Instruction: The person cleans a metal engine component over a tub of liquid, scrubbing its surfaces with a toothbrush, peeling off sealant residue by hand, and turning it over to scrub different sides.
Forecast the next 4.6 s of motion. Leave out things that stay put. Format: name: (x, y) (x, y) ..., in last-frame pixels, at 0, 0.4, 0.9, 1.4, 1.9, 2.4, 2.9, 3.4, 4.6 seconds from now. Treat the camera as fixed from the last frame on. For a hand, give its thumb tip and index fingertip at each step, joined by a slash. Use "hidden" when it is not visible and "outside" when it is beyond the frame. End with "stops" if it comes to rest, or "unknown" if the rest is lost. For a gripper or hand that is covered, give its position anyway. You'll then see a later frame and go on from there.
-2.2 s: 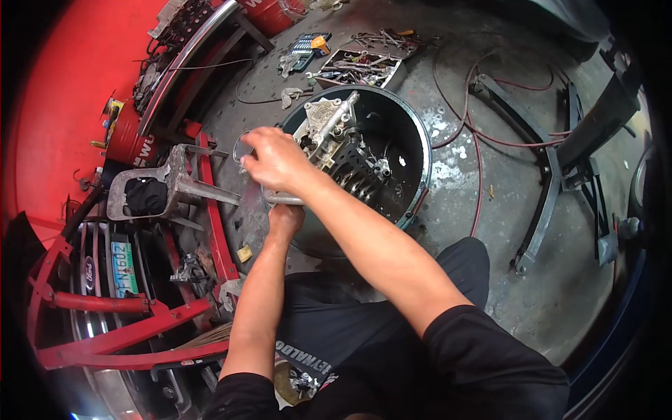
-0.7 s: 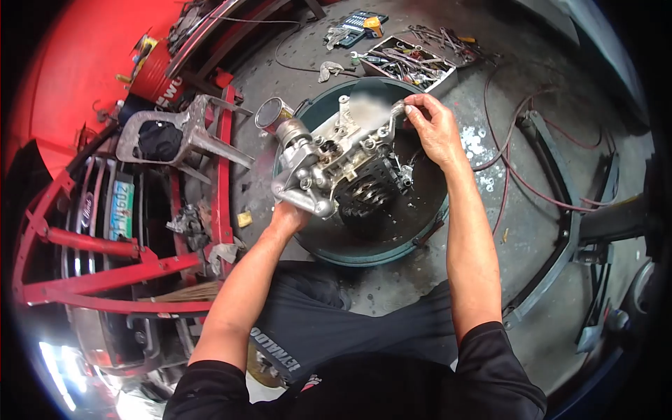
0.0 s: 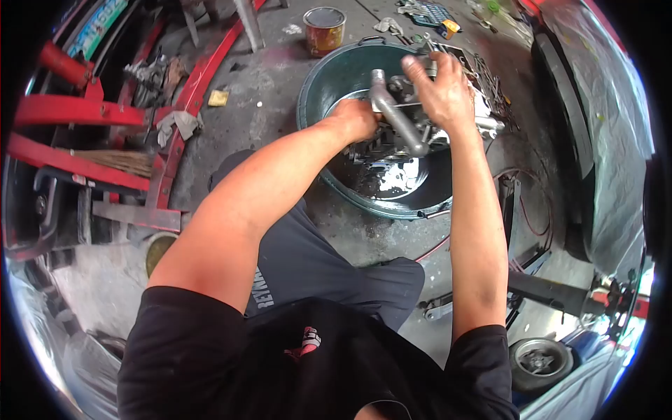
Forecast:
metal engine cylinder head with pipe: (415, 121) (388, 105) (392, 86) (390, 82) (390, 76) (382, 70) (394, 79) (385, 71) (392, 79)
blue and white toothbrush: hidden hidden (366, 77) (361, 79) (377, 81) (329, 100) (393, 181) hidden (364, 97)
left hand: (374, 121)/(369, 120) (370, 116)/(371, 117) (351, 84)/(351, 82) (342, 92)/(341, 91) (362, 89)/(356, 93) (346, 112)/(346, 112) (382, 174)/(382, 174) (363, 186)/(366, 187) (348, 106)/(351, 99)
right hand: (418, 66)/(447, 60) (407, 53)/(418, 31) (400, 23)/(406, 12) (400, 14)/(406, 5) (389, 13)/(396, 8) (386, 20)/(392, 15) (393, 14)/(400, 13) (389, 18)/(392, 11) (389, 12)/(393, 11)

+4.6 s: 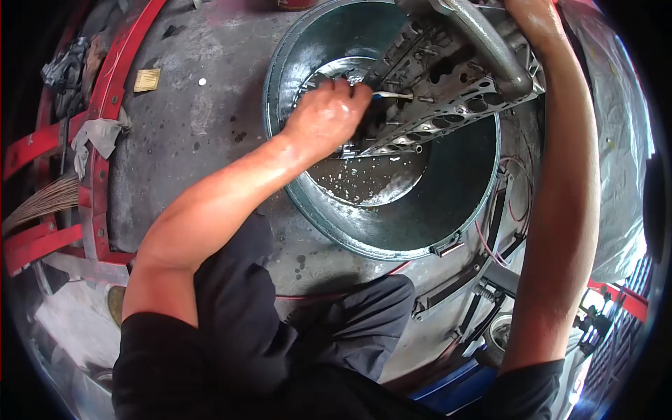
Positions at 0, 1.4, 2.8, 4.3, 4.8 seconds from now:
metal engine cylinder head with pipe: (449, 84) (439, 88) (438, 100) (432, 156) (433, 153)
blue and white toothbrush: (382, 94) (381, 106) (342, 104) hidden (359, 136)
left hand: (353, 106)/(358, 93) (354, 110)/(351, 107) (316, 114)/(317, 115) (350, 155)/(349, 154) (355, 174)/(352, 174)
right hand: outside outside (502, 9)/outside (529, 122)/(548, 81) (513, 119)/(534, 82)

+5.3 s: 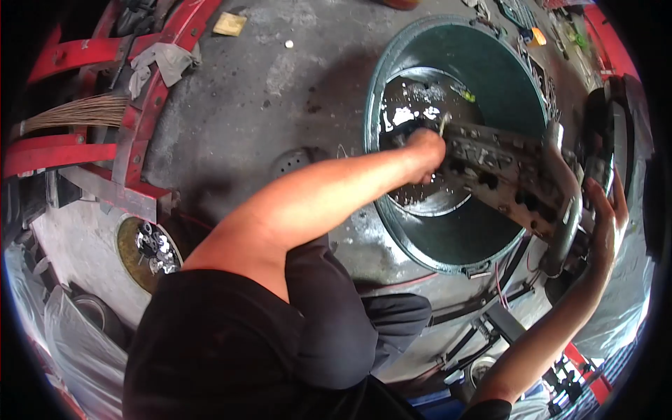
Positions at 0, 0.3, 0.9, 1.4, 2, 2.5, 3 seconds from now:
metal engine cylinder head with pipe: (506, 178) (522, 180) (521, 171) stops
blue and white toothbrush: (442, 128) (453, 131) (455, 126) (457, 122) (484, 105) stops
left hand: (439, 151)/(444, 162) (444, 168)/(440, 169) (438, 138)/(436, 139) (458, 151)/(453, 158) (478, 115)/(474, 112) stops
right hand: (594, 186)/(604, 166) (608, 188)/(611, 172) (613, 178)/(612, 166) (613, 176)/(612, 164) stops

